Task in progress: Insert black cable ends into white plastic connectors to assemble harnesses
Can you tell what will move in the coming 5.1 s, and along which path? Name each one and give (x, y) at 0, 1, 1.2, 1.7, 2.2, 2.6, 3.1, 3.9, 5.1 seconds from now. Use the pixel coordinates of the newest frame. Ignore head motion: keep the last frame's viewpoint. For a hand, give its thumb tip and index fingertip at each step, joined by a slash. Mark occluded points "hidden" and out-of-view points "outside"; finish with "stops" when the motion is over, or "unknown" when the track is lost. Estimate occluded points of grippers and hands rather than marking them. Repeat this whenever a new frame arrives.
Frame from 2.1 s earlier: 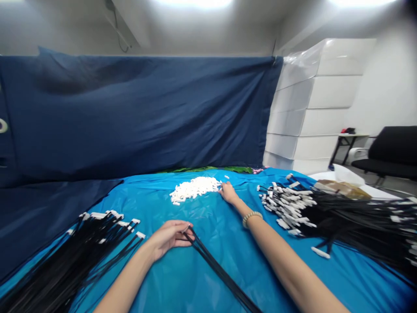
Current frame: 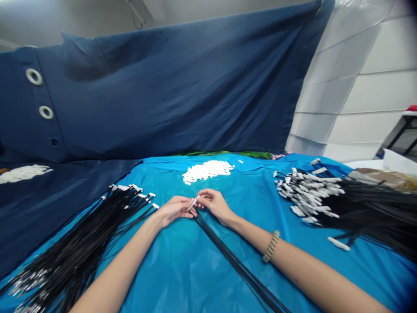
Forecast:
black cable harness bundle: (230, 256) (228, 254) (225, 249) (214, 256) (212, 256) (210, 256) (211, 256) (219, 252) (221, 256)
white plastic connector: (195, 201) (195, 196) (194, 192) (195, 196) (197, 195) (195, 195) (197, 196) (206, 198) (206, 198)
left hand: (196, 200)/(199, 207) (196, 200)/(197, 204) (195, 198)/(196, 200) (196, 201)/(198, 203) (199, 206)/(200, 203) (197, 201)/(199, 201) (199, 203)/(198, 204) (207, 206)/(209, 206) (209, 204)/(211, 205)
right hand: (197, 199)/(197, 196) (200, 198)/(196, 191) (203, 206)/(197, 202) (203, 211)/(198, 207) (199, 208)/(195, 209) (204, 210)/(196, 207) (202, 211)/(200, 210) (250, 164)/(246, 160) (217, 203)/(211, 200)

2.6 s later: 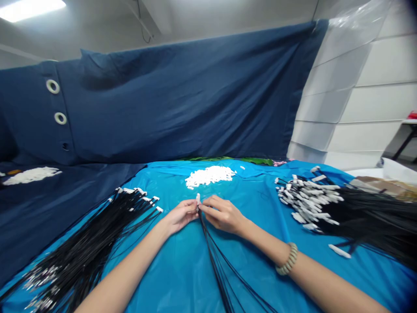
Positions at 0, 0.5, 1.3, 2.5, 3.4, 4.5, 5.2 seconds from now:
black cable harness bundle: (212, 258) (213, 258) (221, 255) (223, 258) stops
white plastic connector: (198, 198) (200, 199) (208, 202) stops
left hand: (200, 205)/(201, 205) (202, 206)/(201, 208) (210, 209)/(211, 210) stops
right hand: (206, 214)/(199, 210) (205, 214)/(202, 214) (251, 170)/(247, 166) (220, 206)/(214, 203) (221, 207)/(215, 206) (218, 212)/(210, 205) (217, 220)/(214, 223)

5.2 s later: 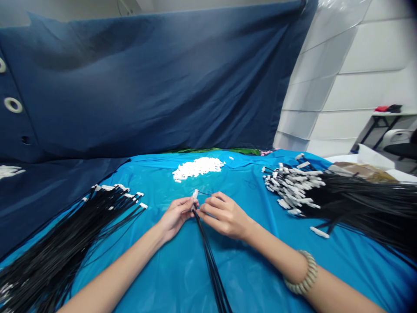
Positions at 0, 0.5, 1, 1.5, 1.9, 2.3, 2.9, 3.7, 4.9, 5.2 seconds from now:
right hand: (203, 214)/(200, 218) (231, 172)/(225, 170) (221, 181)/(218, 180) (211, 197)/(205, 202) (211, 197)/(206, 202) (209, 197)/(205, 203) (205, 203)/(206, 211) (209, 203)/(202, 197) (210, 208)/(198, 205) (211, 208)/(204, 203)

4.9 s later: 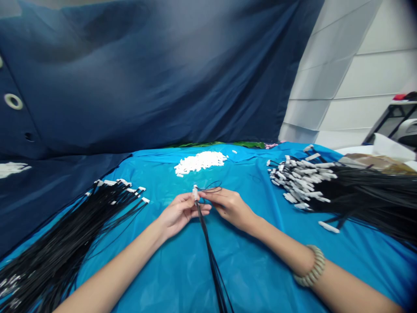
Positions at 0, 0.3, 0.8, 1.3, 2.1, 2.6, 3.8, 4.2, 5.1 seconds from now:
black cable harness bundle: (211, 253) (211, 252) (212, 253) (214, 253) (216, 250) (220, 252) (219, 253) stops
white plastic connector: (195, 190) (192, 187) (195, 188) (195, 187) (196, 188) (200, 190) (204, 194) (197, 187) (195, 186)
left hand: (200, 199)/(203, 196) (197, 195)/(199, 193) (198, 196)/(202, 194) (197, 195)/(202, 193) (199, 195)/(204, 194) (202, 196)/(207, 195) (205, 201)/(211, 201) (198, 194)/(203, 194) (198, 194)/(200, 192)
right hand: (212, 202)/(200, 199) (213, 202)/(206, 197) (208, 214)/(203, 210) (215, 192)/(210, 192) (214, 192)/(210, 193) (213, 193)/(210, 195) (215, 195)/(209, 198) (210, 209)/(207, 197) (210, 205)/(201, 203)

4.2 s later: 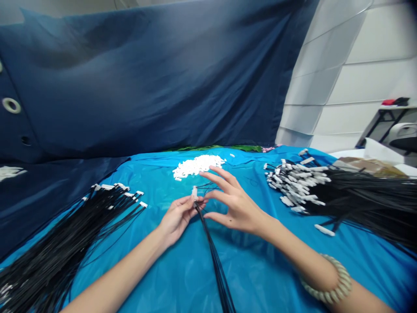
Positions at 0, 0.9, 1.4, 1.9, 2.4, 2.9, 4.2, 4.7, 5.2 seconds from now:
white plastic connector: (195, 191) (194, 191) (196, 192) (194, 191) (196, 193) (197, 193) (202, 198) stops
left hand: (196, 199)/(201, 198) (196, 198)/(198, 196) (197, 199)/(200, 199) (196, 197)/(201, 198) (199, 198)/(204, 199) (199, 198)/(204, 198) (202, 203)/(207, 202) stops
right hand: (208, 213)/(205, 201) (208, 209)/(199, 207) (209, 208)/(203, 208) (247, 165)/(244, 161) (214, 194)/(209, 198) (214, 195)/(209, 199) (213, 201)/(211, 206) stops

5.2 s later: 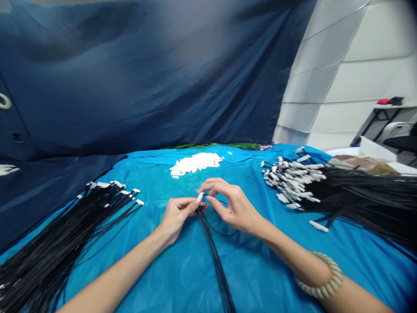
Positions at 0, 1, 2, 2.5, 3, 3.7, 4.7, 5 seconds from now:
black cable harness bundle: (215, 255) (206, 252) (206, 252) (208, 251) (210, 253) (211, 255) (210, 250) (209, 251)
white plastic connector: (200, 197) (189, 188) (188, 186) (190, 189) (192, 189) (195, 192) (187, 187) (186, 186)
left hand: (200, 203)/(205, 201) (193, 195)/(195, 196) (190, 193)/(194, 193) (192, 195)/(197, 196) (193, 195)/(199, 197) (196, 198)/(201, 200) (190, 192)/(194, 194) (189, 192)/(193, 193)
right hand: (210, 198)/(210, 204) (211, 195)/(206, 197) (227, 174)/(222, 174) (213, 191)/(209, 193) (212, 191)/(209, 194) (211, 195)/(207, 195) (211, 219)/(212, 208) (214, 208)/(217, 209)

